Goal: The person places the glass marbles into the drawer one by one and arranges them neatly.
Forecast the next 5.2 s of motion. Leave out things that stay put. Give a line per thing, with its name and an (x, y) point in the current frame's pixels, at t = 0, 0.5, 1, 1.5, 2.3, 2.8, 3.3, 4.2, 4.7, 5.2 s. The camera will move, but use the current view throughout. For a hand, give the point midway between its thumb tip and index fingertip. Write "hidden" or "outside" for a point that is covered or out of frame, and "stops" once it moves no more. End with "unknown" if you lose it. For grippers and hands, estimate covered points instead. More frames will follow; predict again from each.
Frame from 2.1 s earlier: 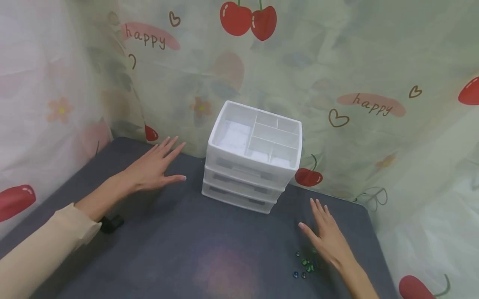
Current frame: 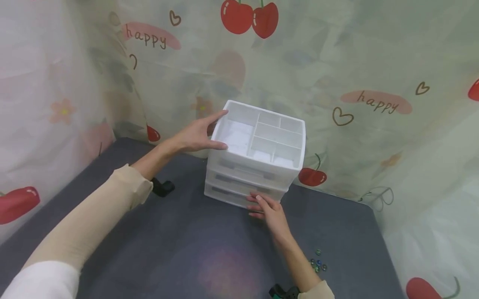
clear plastic drawer: (239, 198) (239, 198) (239, 197) (242, 195) (242, 196) (242, 200) (242, 204) (237, 209) stops
right hand: (253, 193) (247, 188) (245, 186) (244, 191) (243, 199) (242, 205) (241, 210) (234, 220) (235, 224) (234, 225)

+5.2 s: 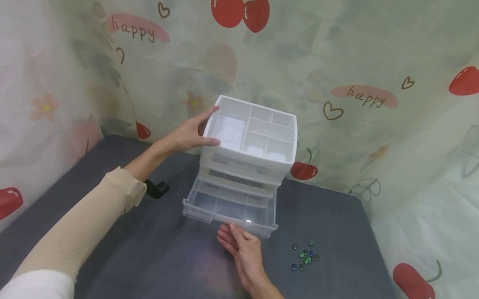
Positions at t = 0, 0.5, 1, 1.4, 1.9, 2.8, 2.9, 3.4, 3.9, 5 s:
green glass marble: (311, 243) (311, 243) (311, 243) (311, 243) (311, 243) (311, 243) (311, 243) (312, 241) (311, 241) (302, 214)
right hand: (229, 221) (241, 231) (260, 233) (274, 233) (297, 231) (311, 234) (311, 234) (307, 237) (307, 235) (299, 210)

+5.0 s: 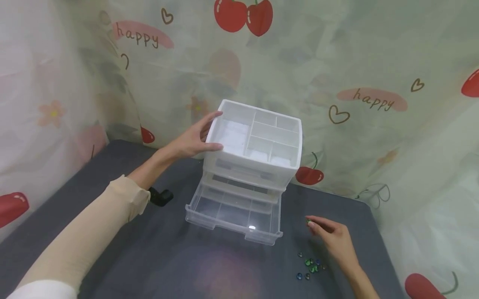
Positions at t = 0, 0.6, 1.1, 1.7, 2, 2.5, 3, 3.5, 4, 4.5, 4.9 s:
green glass marble: (308, 220) (289, 204) (272, 196) (251, 191) (241, 189) (230, 191) (225, 194) (224, 197) (223, 202) (216, 201) (209, 200)
right hand: (305, 216) (287, 204) (272, 196) (251, 190) (243, 189) (231, 189) (226, 194) (225, 196) (225, 195) (229, 192) (233, 194)

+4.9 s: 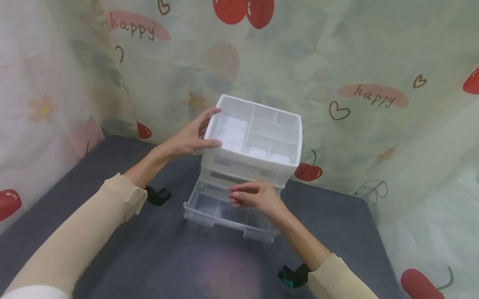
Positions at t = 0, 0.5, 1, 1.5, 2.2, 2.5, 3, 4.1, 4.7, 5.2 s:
dark amber glass marble: (322, 263) (322, 263) (322, 263) (322, 263) (322, 263) (322, 263) (322, 263) (320, 264) (325, 257) (327, 250)
right hand: (232, 191) (249, 194) (270, 197) (294, 204) (317, 225) (324, 233) (322, 249) (317, 257) (323, 251) (326, 242)

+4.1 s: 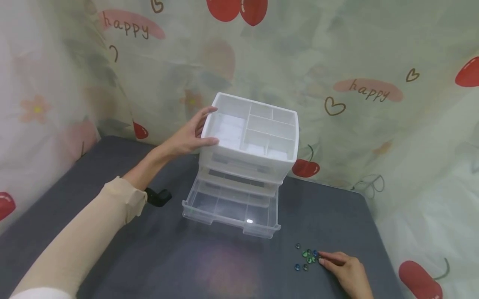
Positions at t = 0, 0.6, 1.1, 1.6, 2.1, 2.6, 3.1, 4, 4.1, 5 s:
dark amber glass marble: (319, 258) (323, 252) (325, 244) (325, 229) (316, 212) (300, 202) (282, 192) (254, 184) (252, 184) (235, 186)
right hand: (315, 252) (322, 246) (324, 237) (322, 224) (313, 210) (297, 200) (280, 192) (253, 184) (251, 184) (234, 184)

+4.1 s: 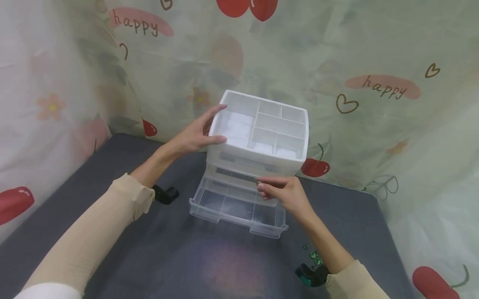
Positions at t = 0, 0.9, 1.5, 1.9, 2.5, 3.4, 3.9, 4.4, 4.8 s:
dark amber glass marble: (259, 183) (241, 185) (236, 186) (234, 192) (244, 219) stops
right hand: (258, 183) (241, 183) (237, 187) (235, 191) (237, 188) (251, 184) (267, 185) (282, 190) (291, 199)

